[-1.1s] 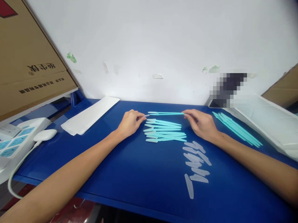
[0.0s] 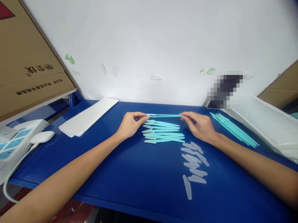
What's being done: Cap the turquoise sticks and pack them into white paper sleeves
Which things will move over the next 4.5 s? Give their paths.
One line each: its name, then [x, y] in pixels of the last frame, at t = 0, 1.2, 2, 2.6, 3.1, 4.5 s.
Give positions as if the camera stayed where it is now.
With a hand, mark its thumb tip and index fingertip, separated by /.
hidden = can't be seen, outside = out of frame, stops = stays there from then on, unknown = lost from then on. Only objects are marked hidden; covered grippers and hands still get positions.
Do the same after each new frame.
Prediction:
bunch of capped turquoise sticks: [163, 132] [163, 132] [161, 132] [154, 129] [162, 137] [162, 121]
white paper sleeve: [91, 116] [91, 116] [86, 116] [97, 102] [120, 104] [126, 112]
left hand: [150, 117]/[148, 118] [148, 114]/[143, 125] [116, 108]/[108, 100] [111, 103]/[100, 93] [124, 98]/[130, 104] [124, 103]/[132, 105]
right hand: [183, 119]/[179, 116] [181, 121]/[176, 119] [166, 141]/[161, 118] [160, 132]/[159, 126] [170, 131]/[163, 131] [163, 124]/[171, 127]

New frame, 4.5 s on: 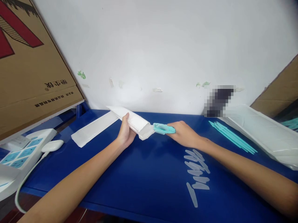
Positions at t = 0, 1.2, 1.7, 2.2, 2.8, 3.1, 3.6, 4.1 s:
white paper sleeve: [133, 121] [141, 124] [207, 126] [275, 128] [244, 123] stops
bunch of turquoise sticks: [232, 136] [232, 136] [232, 136] [232, 136] [232, 135] [209, 124] [170, 125] [170, 126]
pile of clear plastic caps: [197, 172] [197, 172] [197, 172] [197, 172] [197, 172] [197, 172] [200, 170] [162, 148]
left hand: [130, 113]/[137, 115] [140, 115]/[159, 130] [154, 136]/[169, 147] [156, 134]/[168, 143] [157, 136]/[169, 144] [160, 136]/[163, 140] [220, 208]/[231, 183] [167, 160]/[182, 157]
right hand: [166, 132]/[173, 136] [154, 117]/[146, 118] unknown

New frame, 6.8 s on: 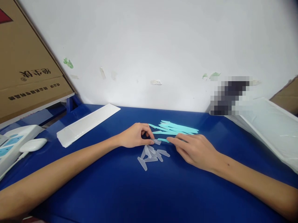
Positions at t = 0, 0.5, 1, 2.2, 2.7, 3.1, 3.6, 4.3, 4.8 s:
turquoise stick: [168, 141] [167, 141] [163, 144] [175, 148] stops
turquoise stick: hidden hidden hidden [168, 130] [167, 131] [167, 135] [167, 135] [172, 127] [176, 123]
left hand: [156, 144]/[154, 143] [156, 143]/[152, 142] [160, 145]/[153, 143] [151, 127]/[154, 128] [152, 131]/[153, 132] [155, 135]/[155, 135] [157, 138]/[158, 135] [161, 157]/[168, 151] [164, 161]/[168, 157]
right hand: [177, 144]/[168, 140] [176, 145]/[169, 141] [170, 145]/[163, 143] [178, 135]/[181, 140] [175, 136]/[171, 130] [175, 135]/[174, 136] [177, 136]/[177, 138] [184, 131]/[176, 127] [184, 127]/[178, 126]

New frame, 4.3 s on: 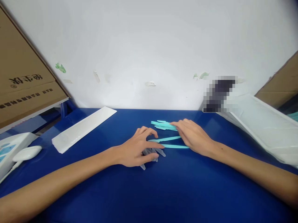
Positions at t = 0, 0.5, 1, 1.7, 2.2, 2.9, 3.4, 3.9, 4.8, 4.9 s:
turquoise stick: [168, 126] [171, 122] [173, 121] [172, 121] [167, 131] [165, 134] [164, 135] [163, 137] [171, 144] [171, 144]
clear plastic cap: hidden hidden hidden [163, 155] [151, 135] [150, 135] [152, 136] [153, 137] stops
left hand: [158, 156]/[165, 149] [161, 159]/[165, 155] [156, 158]/[166, 157] [162, 154]/[163, 153] [151, 135]/[151, 134] [150, 136]/[151, 134] [151, 137]/[152, 135] [153, 138]/[150, 137] [151, 138]/[151, 143] [151, 146]/[153, 150]
right hand: [178, 129]/[171, 126] [178, 126]/[173, 125] [179, 126]/[173, 124] [181, 124]/[175, 124] [177, 133]/[169, 131] [177, 135]/[169, 134] [176, 137]/[166, 135] [170, 138]/[160, 137] [177, 130]/[178, 127] [177, 129]/[177, 128]

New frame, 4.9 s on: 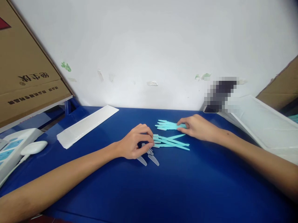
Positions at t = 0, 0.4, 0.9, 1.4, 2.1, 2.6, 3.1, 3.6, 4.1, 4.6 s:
turquoise stick: hidden [170, 128] [166, 128] [170, 120] [169, 122] [169, 124] [169, 124] [164, 141] [162, 145] [161, 142]
clear plastic cap: hidden hidden hidden hidden hidden [149, 147] [149, 148] [145, 145] [146, 145] [150, 140]
left hand: [153, 143]/[154, 147] [153, 150]/[154, 151] [148, 143]/[150, 145] [150, 152]/[154, 151] [153, 152]/[154, 151] [149, 147]/[149, 146] [148, 151]/[149, 148] [145, 148]/[147, 146] [146, 148]/[147, 146] [152, 142]/[155, 140]
right hand: [178, 129]/[178, 128] [179, 131]/[182, 132] [176, 128]/[178, 131] [177, 128]/[177, 129] [177, 126]/[180, 130] [178, 130]/[175, 131] [178, 129]/[175, 131] [174, 143]/[166, 141] [173, 147]/[167, 146] [171, 146]/[164, 142]

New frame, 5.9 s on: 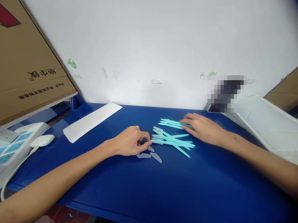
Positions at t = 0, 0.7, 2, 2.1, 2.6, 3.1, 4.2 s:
turquoise stick: hidden hidden hidden [175, 120] [182, 115] [177, 129] [172, 153]
left hand: [152, 144]/[148, 146] [151, 143]/[141, 148] [154, 147]/[156, 147] [153, 149]/[156, 149] [154, 151]/[157, 154] [155, 159]/[161, 160] [157, 154]/[153, 152]
right hand: [183, 126]/[180, 124] [182, 128]/[177, 130] [184, 124]/[178, 124] [184, 123]/[178, 122] [180, 125]/[183, 120] [184, 128]/[186, 134] [180, 150]/[185, 156]

